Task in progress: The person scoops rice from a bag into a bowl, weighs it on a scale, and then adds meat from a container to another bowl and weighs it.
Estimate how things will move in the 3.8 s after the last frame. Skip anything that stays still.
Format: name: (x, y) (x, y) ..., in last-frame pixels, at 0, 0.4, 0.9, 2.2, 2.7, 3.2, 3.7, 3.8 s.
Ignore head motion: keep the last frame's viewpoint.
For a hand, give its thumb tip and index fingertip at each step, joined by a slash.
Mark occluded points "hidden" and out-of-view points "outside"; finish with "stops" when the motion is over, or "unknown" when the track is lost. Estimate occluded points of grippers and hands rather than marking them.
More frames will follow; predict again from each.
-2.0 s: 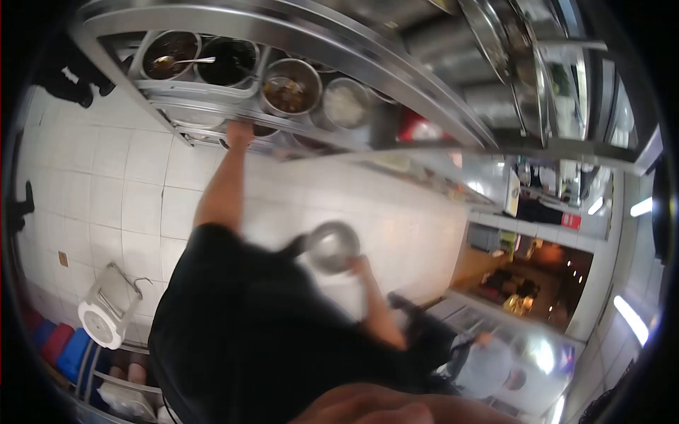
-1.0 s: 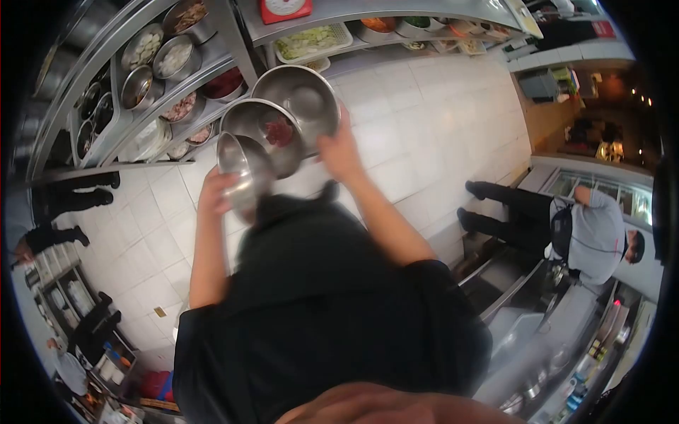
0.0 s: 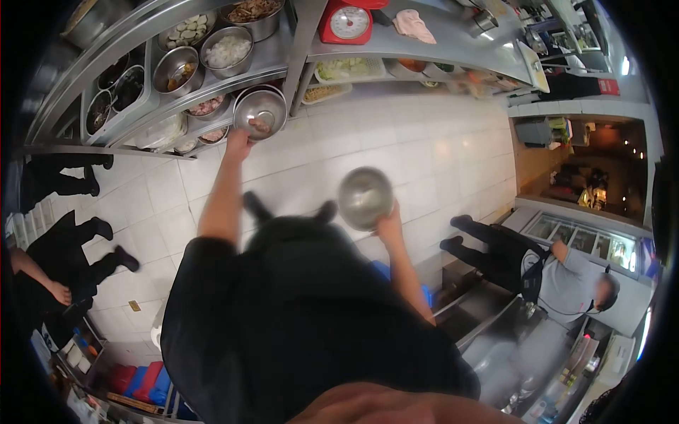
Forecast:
large steel mixing bowl: (365, 198) (358, 201) (275, 227) (294, 236) (249, 275) (240, 277) (266, 262) (269, 260)
small steel bowl: (260, 114) (268, 135) (294, 170) (299, 186) (251, 240) (243, 237) (271, 223) (275, 222)
medium steel bowl: (262, 102) (280, 120) (309, 161) (301, 177) (250, 232) (234, 216) (245, 174) (249, 173)
small pale piece of raw meat: (259, 125) (275, 139) (288, 178) (271, 139) (219, 136) hidden hidden hidden
left hand: (251, 135)/(251, 130) (254, 152)/(255, 142) (282, 170)/(287, 152) (279, 215)/(275, 194) (242, 262)/(236, 237) (231, 259)/(226, 229) (253, 240)/(242, 203) (254, 238)/(243, 201)
right hand: (381, 218)/(393, 195) (383, 211)/(386, 192) (299, 207)/(297, 193) (275, 141)/(270, 143) (220, 142)/(221, 142) (236, 204)/(225, 191) (264, 163)/(253, 138) (270, 166)/(259, 139)

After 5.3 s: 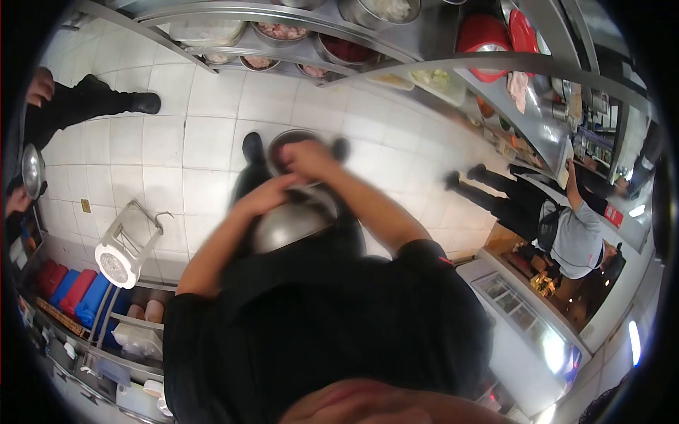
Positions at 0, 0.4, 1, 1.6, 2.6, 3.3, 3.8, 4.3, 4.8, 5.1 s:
large steel mixing bowl: (291, 226) (293, 217) (328, 212) (467, 241) (447, 326) (405, 231) (451, 231) (450, 209) (389, 245) (287, 146)
small steel bowl: (308, 199) (308, 195) (332, 177) (428, 191) (452, 290) (429, 349) (427, 349) hidden hidden hidden
medium steel bowl: (296, 155) (302, 156) (334, 139) (449, 170) (449, 293) (429, 353) hidden hidden hidden hidden
dark red meat slices: (284, 157) (321, 72) hidden hidden hidden hidden hidden hidden hidden hidden
left hand: (284, 202)/(304, 186) (288, 197)/(305, 181) (329, 184)/(334, 167) (441, 178)/(428, 170) (458, 293)/(454, 294) (433, 346)/(432, 345) (402, 329)/(400, 330) (403, 325)/(400, 325) (382, 257)/(369, 253) (292, 176)/(271, 165)
right hand: (291, 168)/(291, 160) (341, 70)/(346, 66) (363, 218)/(365, 179) (473, 251)/(465, 248) (450, 327)/(449, 319) (419, 227)/(415, 221) (461, 231)/(458, 227) (464, 210)/(458, 200) (432, 237)/(413, 218) (300, 86)/(302, 47)

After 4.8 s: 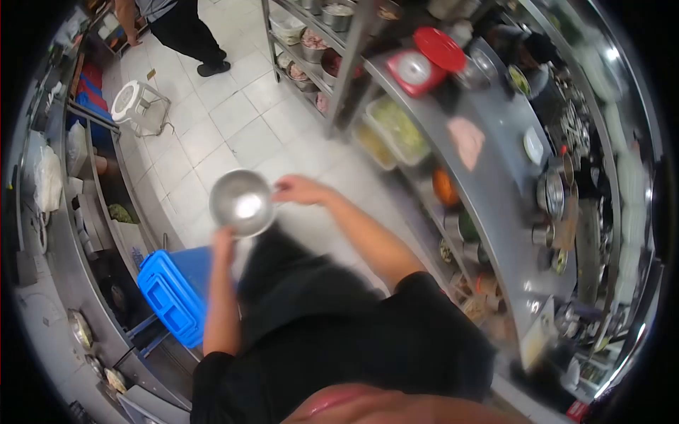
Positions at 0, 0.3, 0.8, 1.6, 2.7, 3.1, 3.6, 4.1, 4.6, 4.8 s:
large steel mixing bowl: (242, 202) (256, 97) (286, 54) (282, 56) (280, 59) (283, 54) (287, 52) (286, 48) stops
portion of pink raw meat pieces: hidden hidden (328, 60) (323, 58) (283, 63) (286, 58) (288, 50) (293, 51) (300, 64) (291, 49)
left hand: (233, 232)/(229, 220) (241, 111)/(240, 102) (276, 58)/(272, 57) (271, 61)/(271, 58) (267, 64)/(270, 62) (270, 61)/(274, 57) (275, 59)/(276, 55) (274, 56)/(276, 50) stops
right hand: (272, 200)/(276, 188) (286, 61)/(306, 51) (323, 53)/(332, 50) (314, 53)/(324, 53) (304, 50)/(314, 42) (308, 49)/(318, 50) (276, 43)/(279, 42) (309, 39)/(317, 37) (336, 58)/(342, 57) (297, 38)/(308, 42)

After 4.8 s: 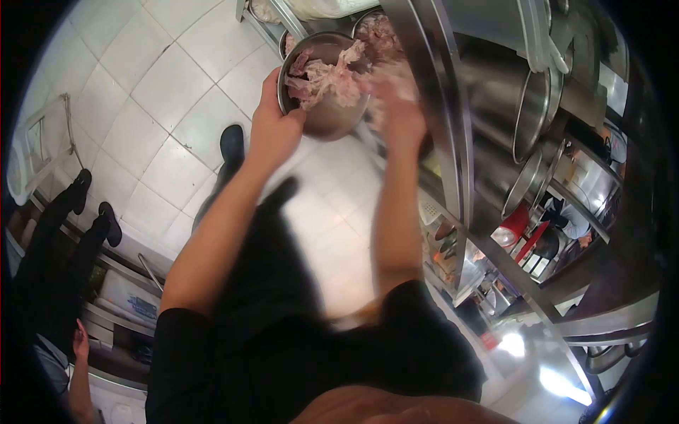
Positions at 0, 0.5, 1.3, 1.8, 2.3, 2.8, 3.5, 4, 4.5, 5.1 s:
large steel mixing bowl: (326, 85) (321, 82) (313, 82) (317, 86) (316, 93) (401, 234) (538, 261) (536, 265) (536, 250) (536, 257)
portion of pink raw meat pieces: (333, 78) (323, 80) (316, 80) (318, 79) (322, 83) (407, 235) (538, 260) (537, 264) (535, 250) (535, 250)
left hand: (295, 114)/(286, 71) (293, 108)/(284, 70) (286, 114)/(278, 78) (297, 113)/(285, 79) (301, 119)/(287, 88) (368, 259)/(370, 224) (536, 262)/(539, 251) (536, 260)/(537, 244) (540, 270)/(542, 243) (535, 262)/(536, 244)
right hand: (368, 82)/(379, 75) (368, 70)/(385, 59) (380, 76)/(376, 77) (370, 68)/(364, 66) (356, 114)/(358, 106) (402, 274)/(406, 263) (540, 316)/(546, 309) (545, 278)/(553, 269) (546, 245)/(557, 235) (545, 251)/(551, 243)

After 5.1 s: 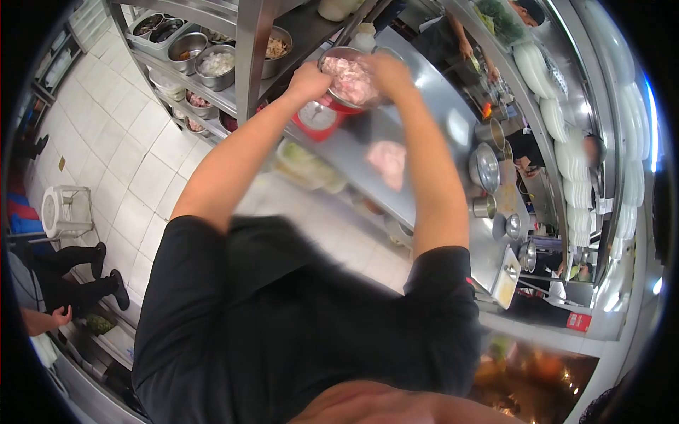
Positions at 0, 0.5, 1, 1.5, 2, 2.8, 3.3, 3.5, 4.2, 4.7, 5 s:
large steel mixing bowl: (350, 78) (353, 79) (355, 80) (352, 80) (350, 79) (352, 77) (351, 78) (351, 78) (345, 83) (172, 173) (133, 157)
portion of pink raw meat pieces: (350, 79) (353, 81) (353, 81) (351, 81) (347, 80) (351, 79) (351, 79) (351, 79) (346, 84) (173, 173) (134, 157)
handful of pink raw meat: hidden (377, 66) (395, 40) (401, 50) (367, 67) (372, 68) (397, 42) (386, 43) (478, 233) (249, 186) (193, 111)
left hand: (331, 76)/(324, 71) (333, 73)/(323, 73) (327, 71)/(317, 75) (309, 68)/(304, 75) (320, 75)/(315, 78) (317, 71)/(315, 79) (310, 62)/(306, 71) (308, 62)/(305, 70) (320, 85)/(325, 85) (158, 181)/(166, 170) (119, 171)/(127, 160)
right hand: (374, 72)/(360, 60) (381, 68)/(381, 56) (401, 41)/(410, 31) (405, 39)/(406, 36) (358, 86)/(349, 71) (371, 72)/(371, 63) (399, 41)/(399, 33) (387, 41)/(387, 32) (465, 229)/(461, 230) (244, 182)/(243, 182) (191, 109)/(194, 108)

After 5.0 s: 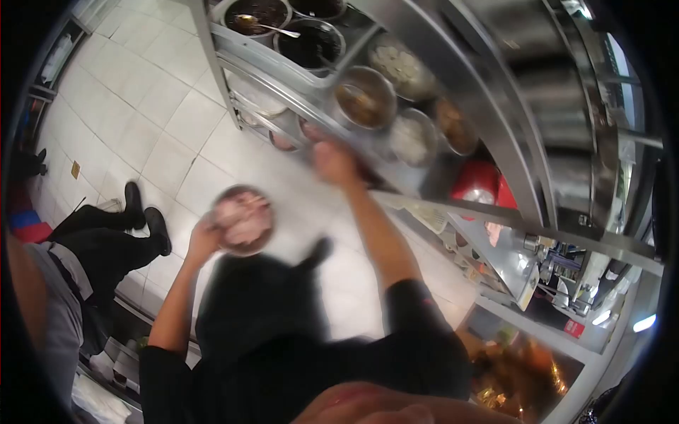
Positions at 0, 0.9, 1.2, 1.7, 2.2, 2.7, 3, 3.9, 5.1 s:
large steel mixing bowl: (242, 219) (218, 144) (226, 134) (404, 254) (492, 308) (529, 292) (537, 288) (550, 252) (551, 306)
shiny empty steel bowl: (540, 252) (540, 252) (540, 252) (540, 252) (540, 252) (540, 252) (540, 252) (540, 252) (517, 296)
portion of pink raw meat pieces: (243, 219) (218, 143) (225, 136) (400, 254) (491, 308) (529, 291) (538, 286) (550, 252) (551, 306)
left hand: (217, 235)/(220, 215) (215, 171)/(209, 149) (222, 161)/(213, 139) (361, 248)/(362, 217) (465, 285)/(473, 269) (508, 275)/(511, 266) (519, 273)/(522, 264) (537, 241)/(536, 238) (509, 297)/(519, 284)
right hand: (322, 156)/(323, 152) (268, 105)/(268, 101) (244, 128)/(246, 116) (363, 231)/(361, 215) (469, 290)/(476, 274) (509, 280)/(519, 272) (515, 269)/(522, 264) (492, 329)/(492, 327) (393, 381)/(391, 379)

